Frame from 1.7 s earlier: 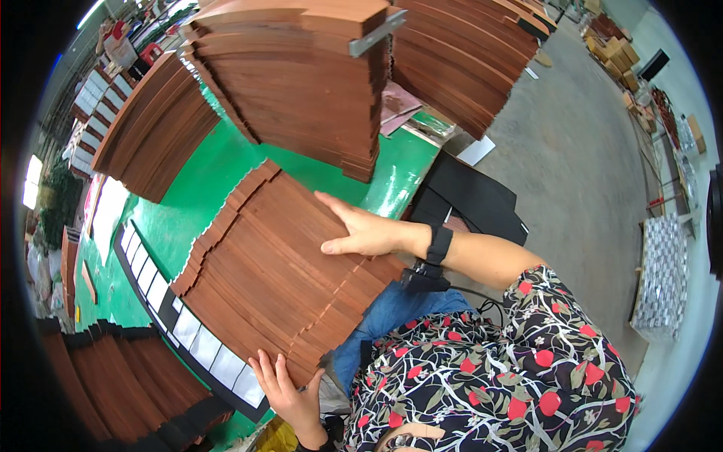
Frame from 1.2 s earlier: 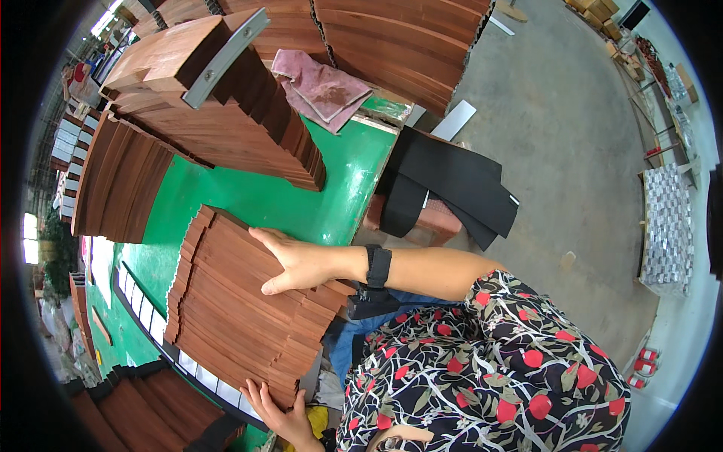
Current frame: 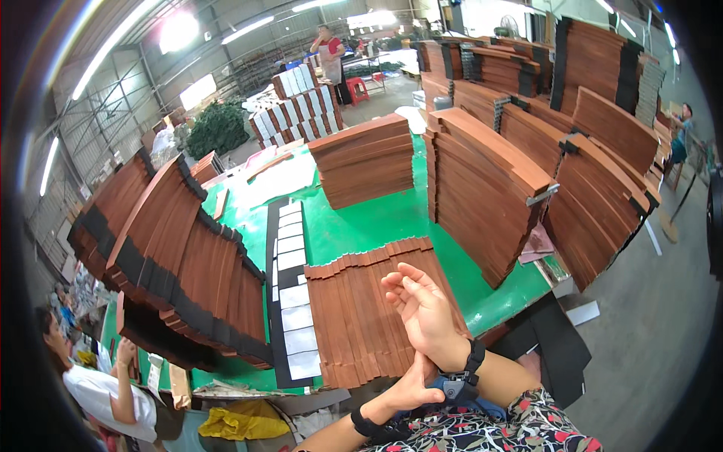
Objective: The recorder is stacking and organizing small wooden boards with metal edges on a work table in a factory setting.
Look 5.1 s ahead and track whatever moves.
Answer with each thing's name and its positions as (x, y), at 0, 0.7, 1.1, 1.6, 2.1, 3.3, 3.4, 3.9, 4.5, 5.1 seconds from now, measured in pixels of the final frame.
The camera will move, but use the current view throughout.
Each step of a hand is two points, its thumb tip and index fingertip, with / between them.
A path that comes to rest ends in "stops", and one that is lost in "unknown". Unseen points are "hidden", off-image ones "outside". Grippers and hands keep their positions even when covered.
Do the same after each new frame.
black and white adhesive pad sheet: (291, 279) (291, 279) (291, 279) (291, 279) (291, 279) (295, 273) (296, 272) (294, 273) (287, 287) (332, 316)
left hand: (442, 399)/(439, 331) (451, 391)/(457, 335) (429, 386)/(437, 361) (310, 354)/(297, 340) (321, 355)/(306, 341) (307, 332)/(299, 333) (307, 331)/(298, 332) (318, 328)/(304, 325) (299, 342)/(290, 319) (301, 366)/(307, 347)
right hand: (403, 284)/(396, 268) (353, 343)/(340, 330) (373, 317)/(363, 312) (418, 366)/(414, 352) (405, 358)/(400, 344) (359, 346)/(353, 344) (361, 349)/(355, 346) (374, 343)/(367, 344) (363, 318)/(356, 311) (345, 347)/(335, 324)

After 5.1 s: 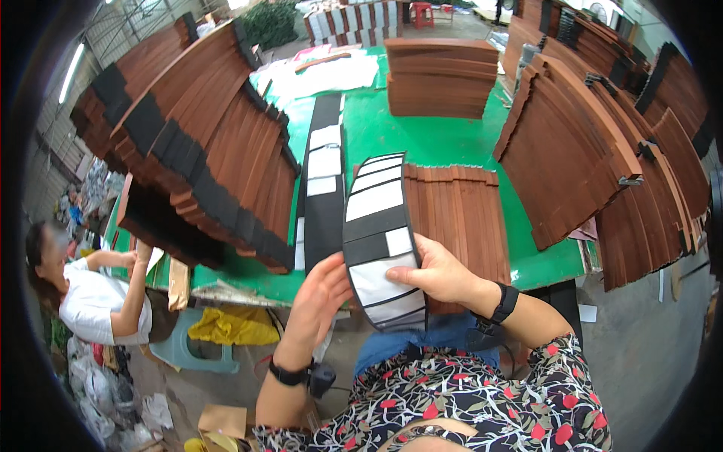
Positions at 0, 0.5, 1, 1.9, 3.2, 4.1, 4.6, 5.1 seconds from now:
black and white adhesive pad sheet: (378, 232) (367, 251) (383, 252) (395, 258) (374, 233) (377, 225) stops
small black foam pad: hidden hidden hidden (444, 287) (497, 185) stops
left hand: (331, 287)/(340, 263) (364, 280)/(375, 254) (376, 282)/(389, 259) (399, 285)/(415, 266) (372, 269)/(375, 253) (377, 273)/(381, 258) stops
right hand: (387, 272)/(378, 242) (428, 289)/(431, 247) (432, 300)/(427, 272) (447, 302)/(441, 272) (498, 196)/(498, 177) stops

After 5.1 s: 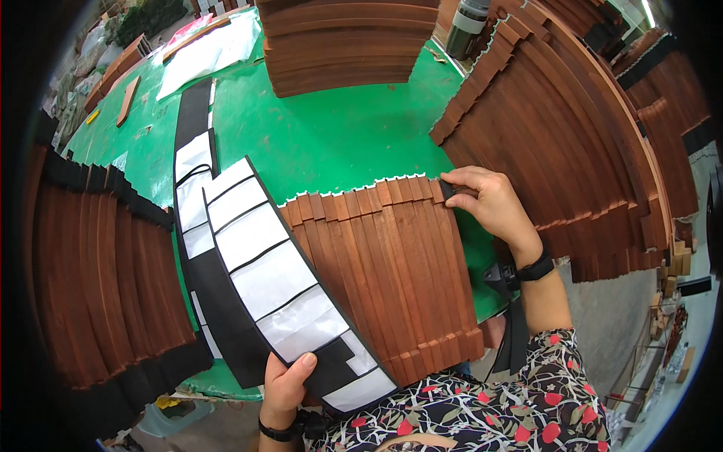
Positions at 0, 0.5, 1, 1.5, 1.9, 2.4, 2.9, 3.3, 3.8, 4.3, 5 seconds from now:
black and white adhesive pad sheet: (287, 298) (287, 300) (289, 289) (283, 279) (287, 281) (300, 291) (317, 306) (318, 313) (300, 290) (257, 287) (238, 283)
small black foam pad: (446, 189) (448, 190) (450, 187) (441, 190) (446, 189) (449, 189) (461, 217) stops
small black foam pad: hidden hidden hidden hidden hidden hidden hidden (376, 385) (374, 365) (461, 179) (455, 176)
left hand: (309, 357)/(307, 323) (309, 358)/(307, 325) (311, 351)/(309, 319) (304, 338)/(298, 304) (302, 327)/(294, 292) (301, 335)/(299, 298) (315, 348)/(330, 320) (320, 340)/(333, 322) (311, 329)/(329, 306) (240, 319)/(210, 290) (389, 351)/(400, 302)
right hand: (449, 200)/(445, 176) (452, 201)/(449, 177) (449, 199)/(447, 174) (438, 200)/(435, 180) (439, 193)/(440, 170) (447, 203)/(439, 170) (388, 370)/(368, 352) (383, 368)/(366, 349) (390, 357)/(376, 351) (450, 188)/(453, 160) (446, 185)/(451, 162)

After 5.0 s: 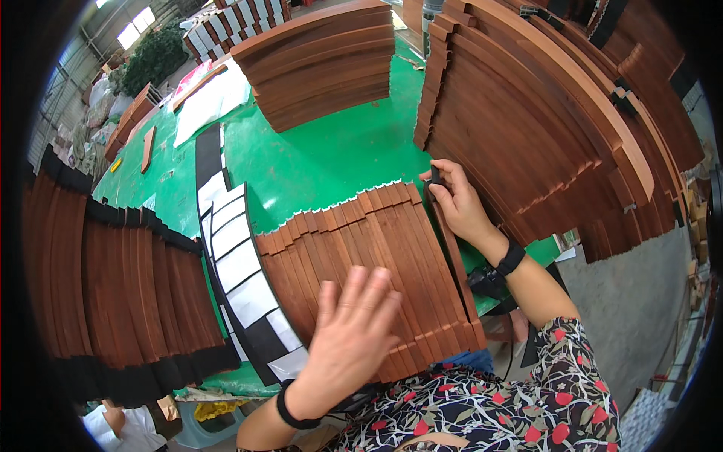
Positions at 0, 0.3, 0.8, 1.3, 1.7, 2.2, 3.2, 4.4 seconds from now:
black and white adhesive pad sheet: (249, 294) (249, 294) (249, 294) (249, 294) (249, 294) (249, 294) (249, 294) (310, 296)
small black foam pad: (434, 176) (430, 183) (418, 193) (416, 194) (415, 195) (416, 195) (402, 209) hidden
left hand: (390, 344)/(393, 297) (443, 348)/(449, 301) unknown
right hand: (432, 186)/(433, 164) (432, 196)/(429, 172) (426, 204)/(415, 180) (425, 205)/(414, 180) (423, 205)/(414, 181) (422, 205)/(416, 187) (415, 275)/(405, 252) (351, 327)/(325, 322)

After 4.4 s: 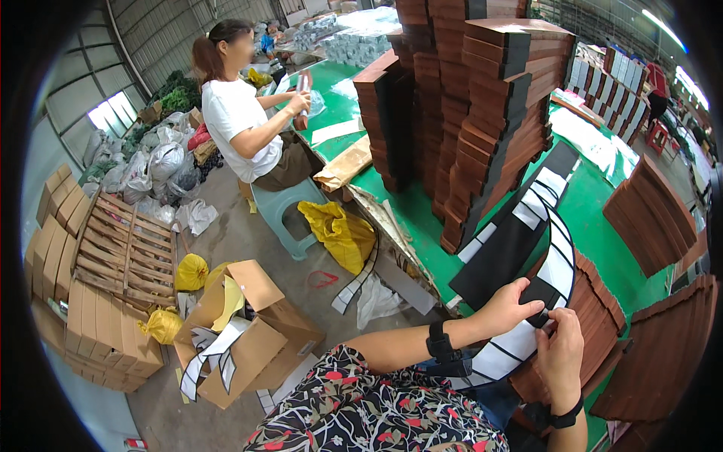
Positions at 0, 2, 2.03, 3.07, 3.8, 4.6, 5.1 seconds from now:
black and white adhesive pad sheet: (542, 296) (522, 274) stops
small black foam pad: (549, 325) (626, 326) (625, 324) (614, 327) stops
left hand: (540, 304)/(535, 287) (512, 297)/(519, 287) stops
right hand: (541, 336)/(552, 316) (620, 329)/(629, 321) (619, 327)/(628, 320) (610, 331)/(620, 324) stops

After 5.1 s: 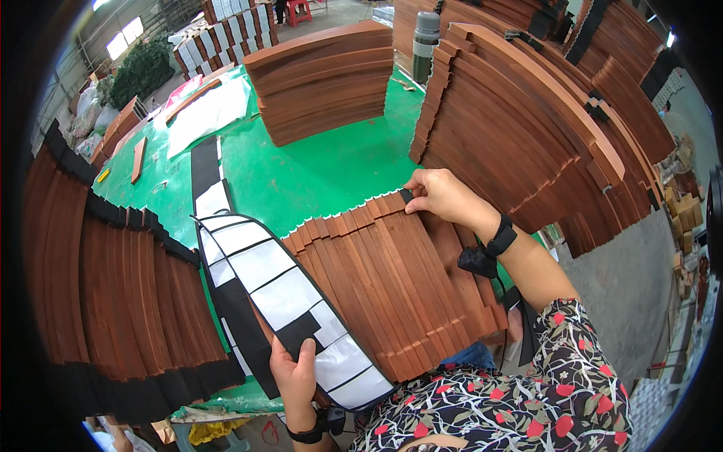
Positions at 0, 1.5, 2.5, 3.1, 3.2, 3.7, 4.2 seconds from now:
black and white adhesive pad sheet: (289, 299) (293, 321) (336, 303) (333, 309) (324, 307) (311, 303) (315, 307)
small black foam pad: hidden hidden (377, 318) (366, 315) (374, 286) (410, 195) (401, 197)
left hand: (310, 340)/(297, 323) (304, 350)/(293, 328) (347, 335)/(353, 316) (341, 330)/(340, 316) (331, 329)/(328, 315) (323, 332)/(321, 320) (331, 337)/(327, 324)
right hand: (407, 208)/(411, 187) (414, 220)/(423, 197) (377, 331)/(361, 312) (376, 326)/(365, 310) (390, 284)/(376, 281) (415, 206)/(407, 184) (406, 207)/(399, 186)

